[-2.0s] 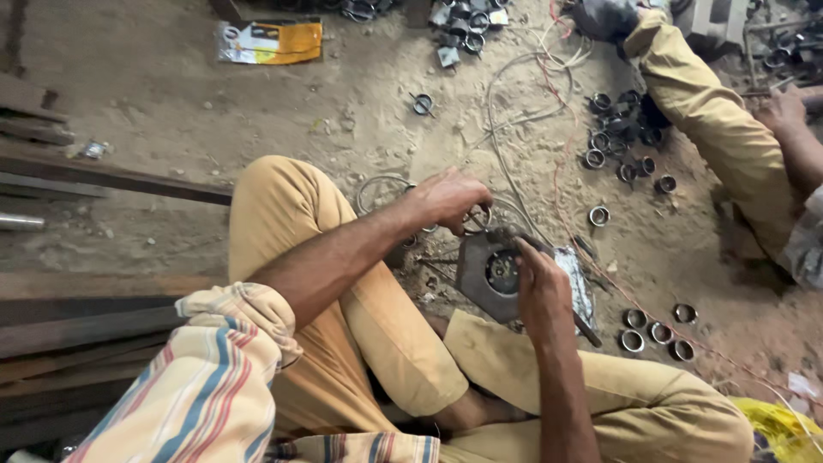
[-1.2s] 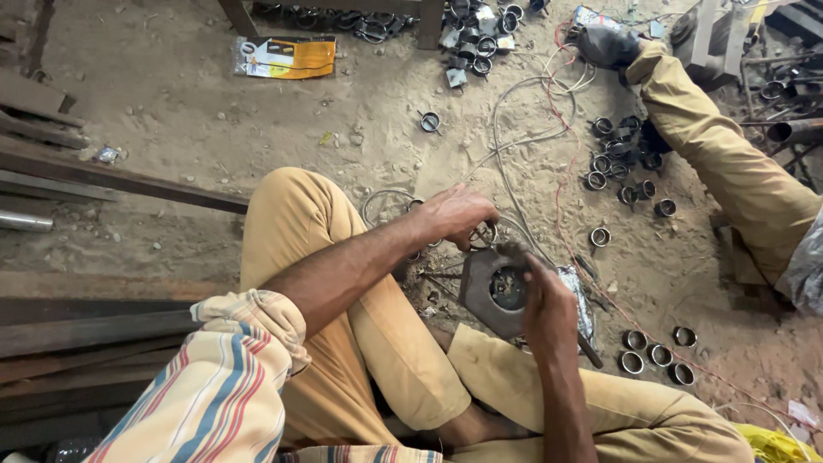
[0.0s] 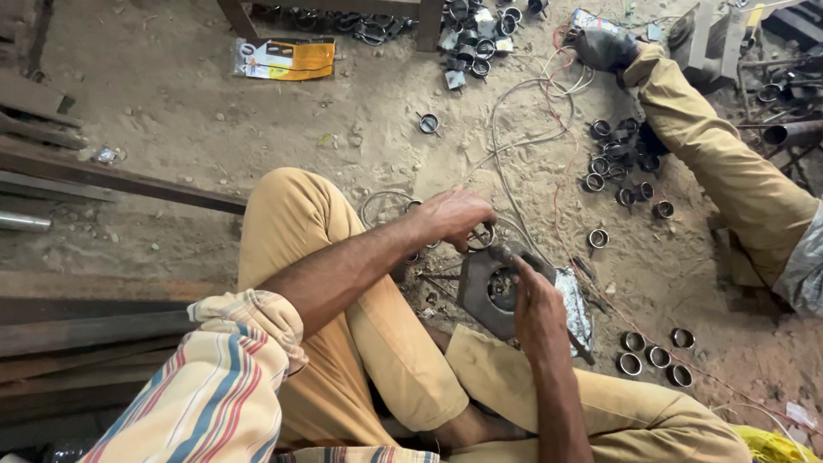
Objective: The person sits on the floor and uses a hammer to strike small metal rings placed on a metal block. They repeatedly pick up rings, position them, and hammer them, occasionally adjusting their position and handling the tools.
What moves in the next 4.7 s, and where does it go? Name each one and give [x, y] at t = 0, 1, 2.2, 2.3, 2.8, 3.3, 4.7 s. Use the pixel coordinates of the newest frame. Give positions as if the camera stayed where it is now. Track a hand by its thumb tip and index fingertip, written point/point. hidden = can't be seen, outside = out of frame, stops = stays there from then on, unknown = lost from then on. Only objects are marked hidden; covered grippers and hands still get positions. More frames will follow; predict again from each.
right hand: [517, 278]/[512, 254] [530, 277]/[518, 250] [533, 269]/[531, 261] [525, 274]/[521, 259] [530, 273]/[527, 258] [516, 275]/[516, 261] [518, 273]/[516, 257]

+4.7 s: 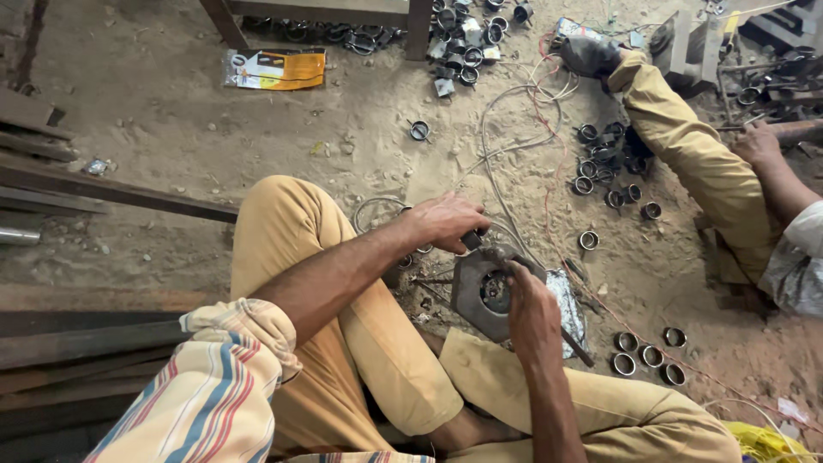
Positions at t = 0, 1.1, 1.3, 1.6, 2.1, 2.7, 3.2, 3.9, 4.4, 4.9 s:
small hammer with dark metal handle: [508, 261] [505, 264] [504, 262] [508, 265] [517, 258] [508, 262] [508, 261] [525, 258] stops
metal ring with cross pin: [472, 238] [468, 242] [470, 240] [475, 238] [475, 236] [478, 237] [476, 237] [485, 199] [489, 233] [483, 245]
left hand: [461, 252]/[474, 232] [452, 247]/[490, 206] [454, 244]/[486, 219] [459, 251]/[486, 227] [461, 251]/[488, 230] [465, 255]/[482, 232] [463, 255]/[476, 228] [497, 223]/[490, 187] [500, 215]/[488, 227] [494, 234]/[484, 242]
right hand: [514, 279]/[512, 264] [511, 281]/[513, 266] [512, 280]/[512, 265] [514, 279]/[513, 264] [523, 273]/[521, 264] [516, 277]/[516, 267] [515, 278]/[514, 265] [533, 275]/[531, 265] stops

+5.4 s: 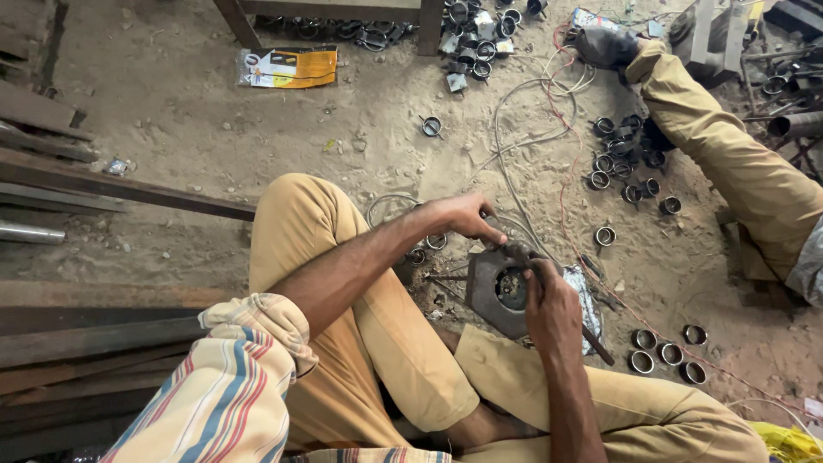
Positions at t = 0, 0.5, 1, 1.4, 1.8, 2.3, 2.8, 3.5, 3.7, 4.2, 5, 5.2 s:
metal ring with cross pin: [489, 225] [489, 224] [486, 225] [485, 225] [485, 222] [486, 219] [484, 221] [461, 204] [465, 200] [473, 209] [478, 217] [479, 215]
left hand: [500, 243]/[490, 230] [501, 243]/[487, 217] [495, 243]/[476, 224] [497, 241]/[468, 230] [499, 240]/[474, 227] [492, 238]/[478, 212] [499, 240]/[473, 223] [480, 232]/[463, 216] [483, 232]/[464, 212] [488, 235]/[460, 220] [494, 237]/[463, 222] [494, 238]/[463, 221]

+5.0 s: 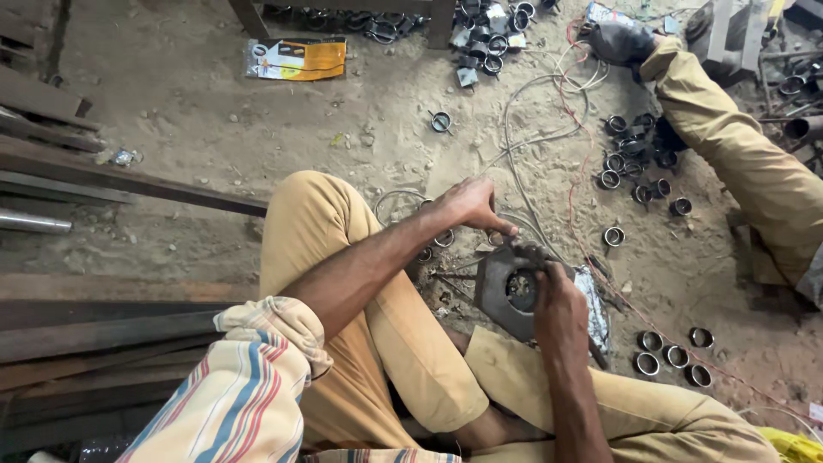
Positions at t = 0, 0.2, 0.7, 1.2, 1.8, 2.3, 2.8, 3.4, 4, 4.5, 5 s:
small hammer with dark metal handle: [535, 258] [537, 253] [539, 252] [530, 257] [532, 260] [531, 261] [543, 256] [528, 261] [529, 261] [523, 261] [517, 261]
metal ring with cross pin: [494, 213] [495, 212] [493, 213] [498, 218] [495, 229] [497, 227] [500, 224] [499, 228] [500, 228] [497, 231] [488, 229]
left hand: [510, 234]/[478, 218] [510, 235]/[479, 218] [508, 234]/[480, 214] [507, 238]/[486, 214] [483, 242]/[493, 210] [488, 242]/[495, 212] [495, 243]/[500, 211] [482, 245]/[500, 213] [483, 247]/[502, 213] [481, 247]/[505, 219] [473, 244]/[503, 218]
right hand: [542, 272]/[544, 268] [539, 272]/[541, 265] [540, 269]/[545, 263] [534, 277]/[533, 267] [533, 272]/[534, 267] [534, 277]/[534, 270] [543, 268]/[546, 260] [532, 278]/[533, 273] [530, 275]/[532, 269] [527, 274]/[530, 268] [518, 272]/[519, 271]

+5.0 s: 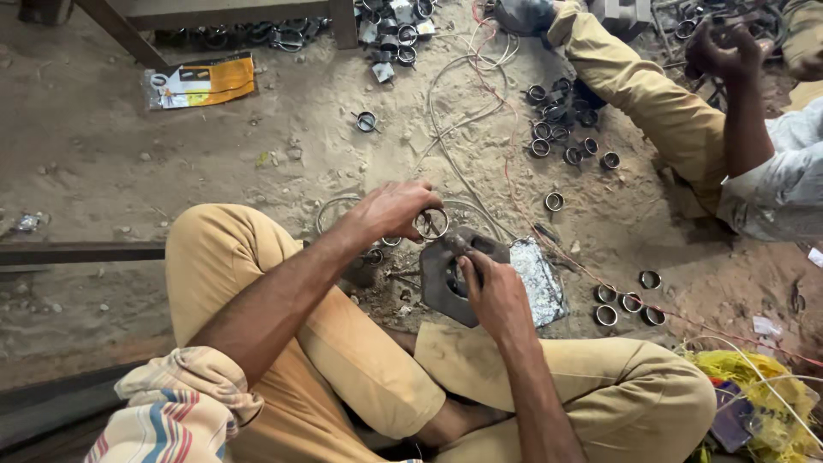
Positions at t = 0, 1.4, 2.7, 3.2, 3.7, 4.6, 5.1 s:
small hammer with dark metal handle: [462, 250] [481, 244] [471, 252] stops
right hand: [464, 261]/[466, 259] [486, 251]/[490, 255] [472, 265]/[476, 260] stops

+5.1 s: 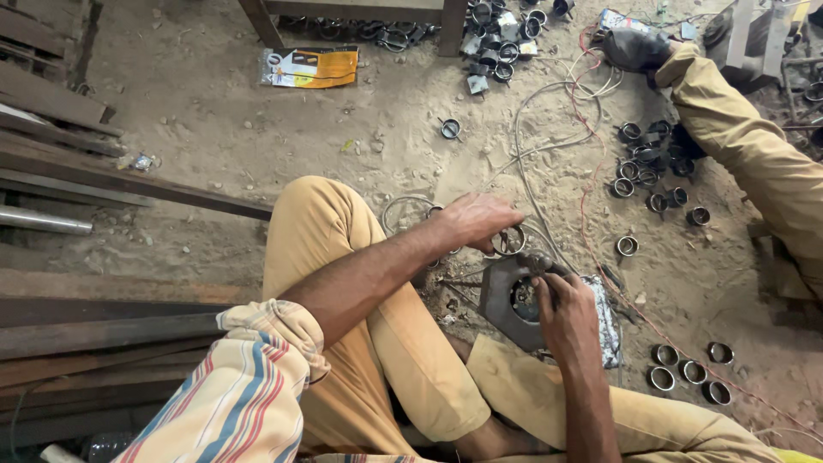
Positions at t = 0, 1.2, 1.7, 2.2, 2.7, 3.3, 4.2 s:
small hammer with dark metal handle: [536, 266] [536, 265] [695, 310] [743, 347] [706, 343] [638, 317] [590, 291]
metal ring with cross pin: [508, 239] [513, 232] [529, 224] [538, 275] [538, 280] [542, 286] [561, 267]
left hand: [489, 251]/[511, 222] [491, 236]/[517, 216] [529, 247]/[527, 210] [523, 294]/[539, 252] [520, 294]/[549, 263] [531, 309]/[553, 274] [563, 299]/[584, 260]
right hand: [536, 281]/[541, 274] [536, 283]/[543, 274] [677, 305]/[669, 302] [711, 335]/[707, 333] [700, 332]/[708, 328] [625, 306]/[632, 300] [567, 286]/[583, 282]

